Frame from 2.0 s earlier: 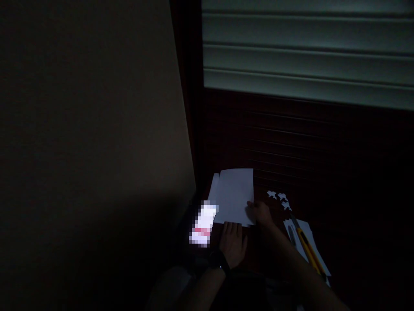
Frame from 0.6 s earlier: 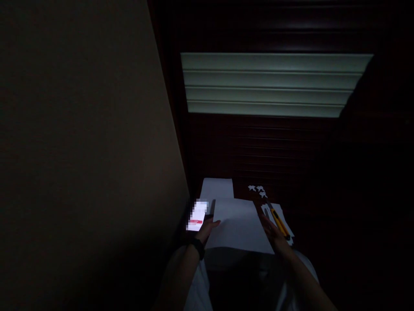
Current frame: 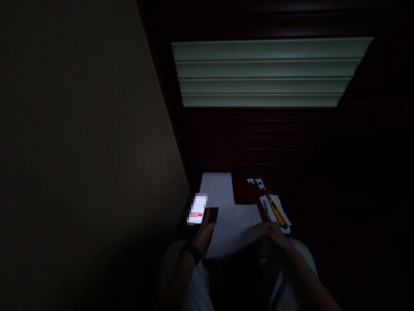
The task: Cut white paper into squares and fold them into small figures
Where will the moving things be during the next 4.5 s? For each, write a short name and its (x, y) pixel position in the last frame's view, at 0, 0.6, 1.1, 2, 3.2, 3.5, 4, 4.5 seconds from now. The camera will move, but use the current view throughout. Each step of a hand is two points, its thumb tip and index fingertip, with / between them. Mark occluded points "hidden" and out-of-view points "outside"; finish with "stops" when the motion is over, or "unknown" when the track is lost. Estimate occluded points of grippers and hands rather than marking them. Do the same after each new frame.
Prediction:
white paper sheet: (237, 225) (239, 211) (237, 219) (237, 216) (235, 254) (236, 256) (236, 227) (238, 201)
left hand: (217, 224)/(216, 213) (223, 224)/(226, 229) (220, 220)/(221, 222) (225, 226)/(223, 220) (224, 225)/(221, 219) (225, 227)/(223, 220) (228, 203)/(227, 199) (230, 183)/(229, 181)
right hand: (258, 231)/(257, 231) (260, 221)/(258, 223) (259, 224)/(261, 228) (251, 218)/(251, 212) (240, 236)/(242, 223) (245, 227)/(249, 214) (244, 202)/(244, 197) (242, 182)/(241, 182)

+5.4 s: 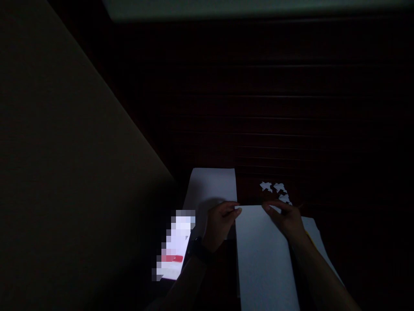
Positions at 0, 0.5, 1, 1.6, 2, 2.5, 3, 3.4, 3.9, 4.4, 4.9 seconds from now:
right hand: (266, 207)/(265, 204) (266, 207)/(265, 204) (266, 208)/(267, 204) (268, 207)/(269, 192) (267, 208)/(268, 195) (267, 208)/(267, 196) (267, 207)/(267, 198) (266, 207)/(266, 199) (267, 206)/(268, 196) (267, 208)/(266, 204) (269, 208)/(269, 202)

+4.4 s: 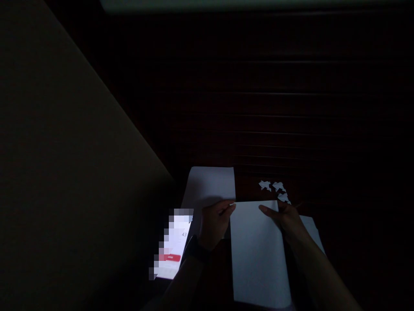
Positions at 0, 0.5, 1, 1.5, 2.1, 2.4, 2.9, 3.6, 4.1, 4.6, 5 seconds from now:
white paper sheet: (259, 251) (259, 255) (259, 255) (261, 255) (261, 254) (262, 254) (263, 250) (259, 217) stops
left hand: (235, 206)/(237, 203) (234, 208)/(237, 204) (234, 207)/(236, 203) (235, 207)/(236, 202) (236, 210)/(236, 198) (239, 213)/(242, 211) (243, 220)/(244, 229) (239, 210)/(241, 201) (237, 210)/(239, 200) (235, 208)/(238, 197) (238, 209)/(237, 196)
right hand: (266, 207)/(265, 203) (268, 207)/(268, 202) (271, 203)/(273, 201) (270, 202)/(269, 199) (267, 206)/(265, 203) (268, 205)/(266, 203) (274, 202)/(273, 201) (267, 203)/(271, 195) stops

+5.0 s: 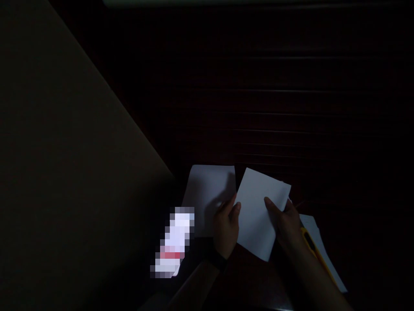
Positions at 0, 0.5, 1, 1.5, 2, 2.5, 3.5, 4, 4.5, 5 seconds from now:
white paper sheet: (259, 213) (258, 213) (258, 213) (258, 213) (259, 212) (255, 234) (258, 241) (257, 241) (252, 232) (255, 251)
left hand: (239, 206)/(239, 194) (237, 204)/(238, 196) (236, 203)/(236, 194) (236, 203)/(237, 194) (236, 203)/(236, 194) (232, 200)/(229, 187) (228, 202)/(229, 193) (225, 198)/(228, 195) (223, 196)/(225, 196) (229, 202)/(233, 202)
right hand: (270, 201)/(272, 194) (269, 201)/(271, 194) (266, 202)/(270, 194) (267, 203)/(269, 195) (267, 203)/(269, 195) (259, 212)/(257, 202) (261, 216)/(255, 207) (261, 217)/(255, 207) (258, 214)/(255, 209) (267, 202)/(265, 203)

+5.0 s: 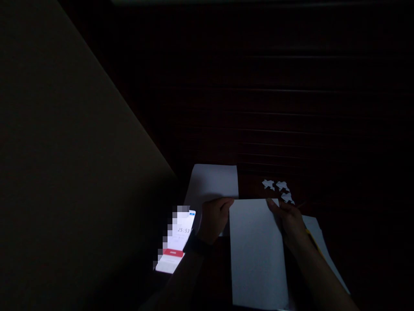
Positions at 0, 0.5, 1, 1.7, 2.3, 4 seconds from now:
white paper sheet: (257, 252) (256, 253) (257, 251) (253, 245) (257, 228) (256, 209)
left hand: (232, 201)/(235, 202) (230, 201)/(234, 202) (228, 199)/(231, 202) (224, 196)/(226, 198) (228, 194)/(237, 200) (237, 204)/(238, 192)
right hand: (271, 202)/(268, 204) (270, 204)/(267, 205) (269, 206)/(269, 212) unknown

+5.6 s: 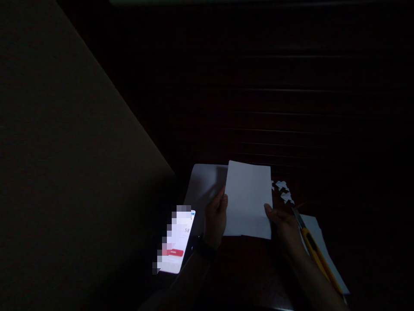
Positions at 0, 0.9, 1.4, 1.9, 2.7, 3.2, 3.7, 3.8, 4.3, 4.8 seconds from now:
white paper sheet: (248, 200) (241, 208) (243, 223) (257, 239) (261, 254) (262, 256) (261, 256) (261, 256) (260, 256) (259, 252)
left hand: (229, 197)/(228, 187) (219, 191)/(223, 198) (216, 188)/(215, 184) (233, 198)/(232, 192) (240, 203)/(239, 199) (241, 204)/(242, 201) (241, 203)/(242, 200) (241, 204)/(242, 200) (239, 202)/(241, 200) (234, 200)/(237, 198)
right hand: (269, 209)/(267, 214) (267, 212)/(264, 220) (267, 214)/(265, 224) (268, 210)/(263, 211) (270, 206)/(269, 201) (271, 204)/(272, 203) (272, 203)/(277, 205) (272, 203)/(277, 204) (271, 204)/(275, 198) (271, 204)/(269, 203)

